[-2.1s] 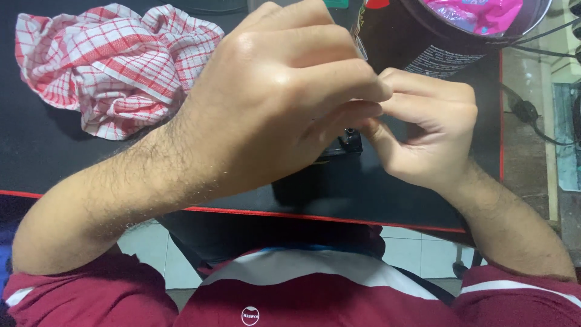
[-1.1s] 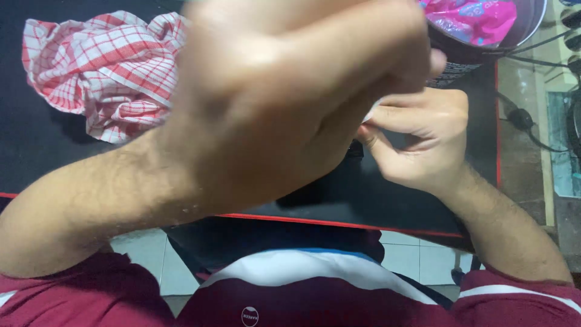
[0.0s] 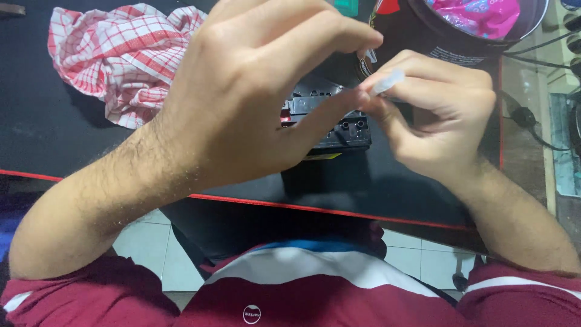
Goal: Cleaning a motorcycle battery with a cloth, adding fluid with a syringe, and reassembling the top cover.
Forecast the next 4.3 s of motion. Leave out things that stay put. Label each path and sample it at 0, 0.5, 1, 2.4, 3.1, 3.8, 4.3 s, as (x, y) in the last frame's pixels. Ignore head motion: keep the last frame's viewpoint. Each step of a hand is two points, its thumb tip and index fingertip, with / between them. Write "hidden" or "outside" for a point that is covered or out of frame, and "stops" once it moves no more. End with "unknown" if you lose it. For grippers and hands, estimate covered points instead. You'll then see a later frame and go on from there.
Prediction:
thin plastic syringe: (379, 88) (358, 96) hidden (365, 95) hidden hidden hidden
left hand: (370, 85)/(365, 49) (379, 105)/(371, 70) (349, 81)/(347, 93) (352, 73)/(343, 56) (332, 92)/(329, 92) (322, 80)/(329, 73) (329, 95)/(335, 98)
right hand: (360, 93)/(366, 96) (350, 98)/(343, 106) (345, 109)/(346, 114) (344, 99)/(353, 100) (320, 101)/(330, 114) (330, 100)/(340, 119) (338, 104)/(343, 122)

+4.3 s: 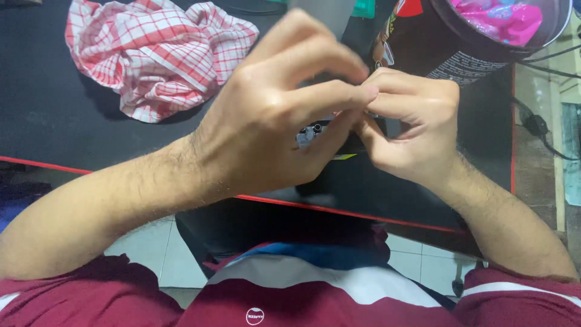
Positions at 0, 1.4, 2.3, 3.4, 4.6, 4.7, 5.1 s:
thin plastic syringe: hidden (334, 104) (337, 99) (341, 83) (330, 86) (325, 89) (310, 98)
left hand: (361, 93)/(368, 96) (331, 62)/(339, 90) (357, 45)/(344, 75) (332, 80)/(327, 41) (306, 69)/(316, 70) (312, 79)/(308, 84) (340, 121)/(297, 98)
right hand: (359, 104)/(364, 122) (325, 105)/(328, 113) (327, 101)/(341, 115) (339, 92)/(344, 114) (317, 99)/(348, 126) (328, 100)/(328, 117) (308, 102)/(306, 112)

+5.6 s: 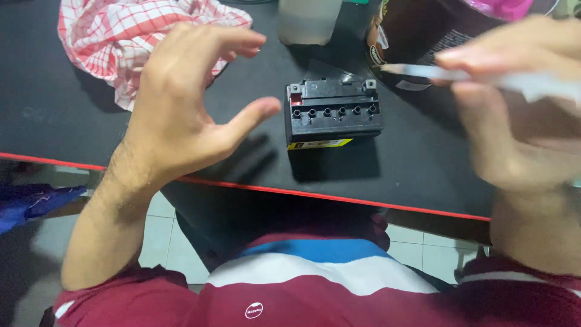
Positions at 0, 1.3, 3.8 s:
black motorcycle battery: (333, 112) (373, 102) outside
thin plastic syringe: (481, 77) hidden (405, 142)
left hand: (279, 99)/(257, 46) (359, 148)/(324, 61) outside
right hand: (464, 74)/(466, 61) (384, 175)/(390, 119) outside

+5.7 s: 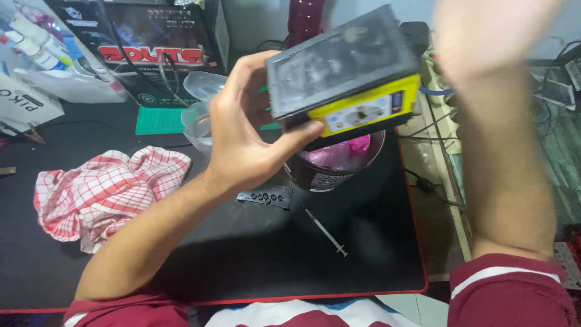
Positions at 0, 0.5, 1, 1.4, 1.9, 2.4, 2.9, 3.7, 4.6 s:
black motorcycle battery: (343, 82) (347, 100) (360, 112) (363, 128) (334, 217) (201, 291) (215, 273) (216, 269) (218, 267)
red and white checkered cloth: (107, 193) (107, 193) (107, 193) (107, 193) (107, 193) (107, 193) (107, 193) (108, 218) (182, 171)
left hand: (325, 124)/(289, 62) (332, 139)/(297, 75) (346, 145)/(315, 76) (380, 193)/(354, 81) outside/(223, 242) (194, 326)/(168, 276) (201, 311)/(183, 250) (86, 268)/(31, 270) (185, 191)/(198, 171)

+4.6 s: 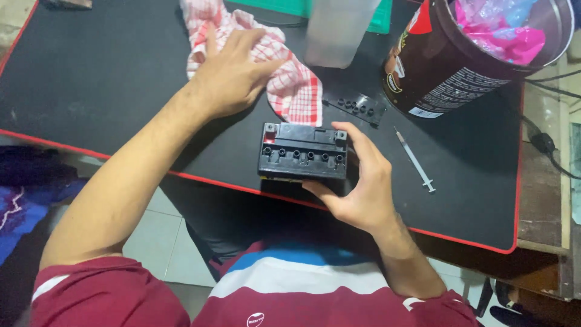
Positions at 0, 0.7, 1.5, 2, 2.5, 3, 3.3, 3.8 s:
red and white checkered cloth: (259, 62) (201, 89) (260, 63) (242, 61) (240, 64) (239, 68) (229, 85) (231, 94)
thin plastic syringe: (415, 162) (415, 162) (415, 162) (415, 162) (415, 162) (415, 162) (415, 162) (410, 151)
black battery cap strip: (354, 107) (354, 107) (354, 107) (347, 101) (341, 101) (327, 91) (322, 75) (325, 72)
left hand: (266, 77)/(284, 60) (214, 109)/(212, 86) (271, 66)/(278, 42) (252, 70)/(262, 46) (251, 75)/(259, 48) (249, 74)/(259, 57) (240, 96)/(247, 83) (245, 109)/(263, 93)
right hand: (304, 181)/(334, 126) (304, 180)/(333, 123) (387, 161)/(390, 103) (363, 117)/(372, 94) (358, 119)/(364, 93) (346, 114)/(353, 85) (343, 96)/(342, 64) (410, 155)/(425, 153)

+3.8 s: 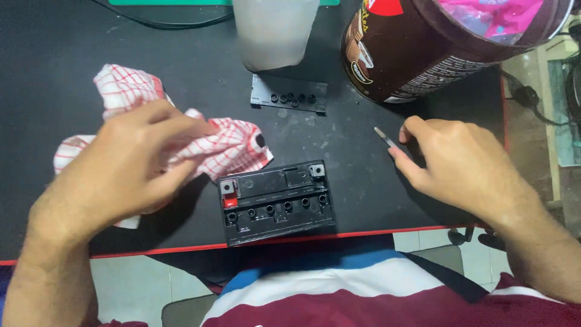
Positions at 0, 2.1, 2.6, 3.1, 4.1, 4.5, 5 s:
red and white checkered cloth: (168, 138) (475, 145) (469, 119) (432, 101) (366, 117) (353, 123) (393, 183)
thin plastic syringe: (396, 148) hidden hidden hidden hidden hidden (456, 186)
left hand: (191, 159)/(208, 130) (335, 155)/(485, 78) (262, 263)/(226, 139) (273, 243)/(242, 153) (269, 232)/(238, 160) (270, 234)/(237, 158) (288, 242)/(241, 191)
right hand: (396, 152)/(410, 144) (468, 125)/(471, 47) (493, 198)/(472, 86) (414, 132)/(405, 78) (381, 123)/(372, 95) (376, 150)/(374, 109) (401, 198)/(400, 167)

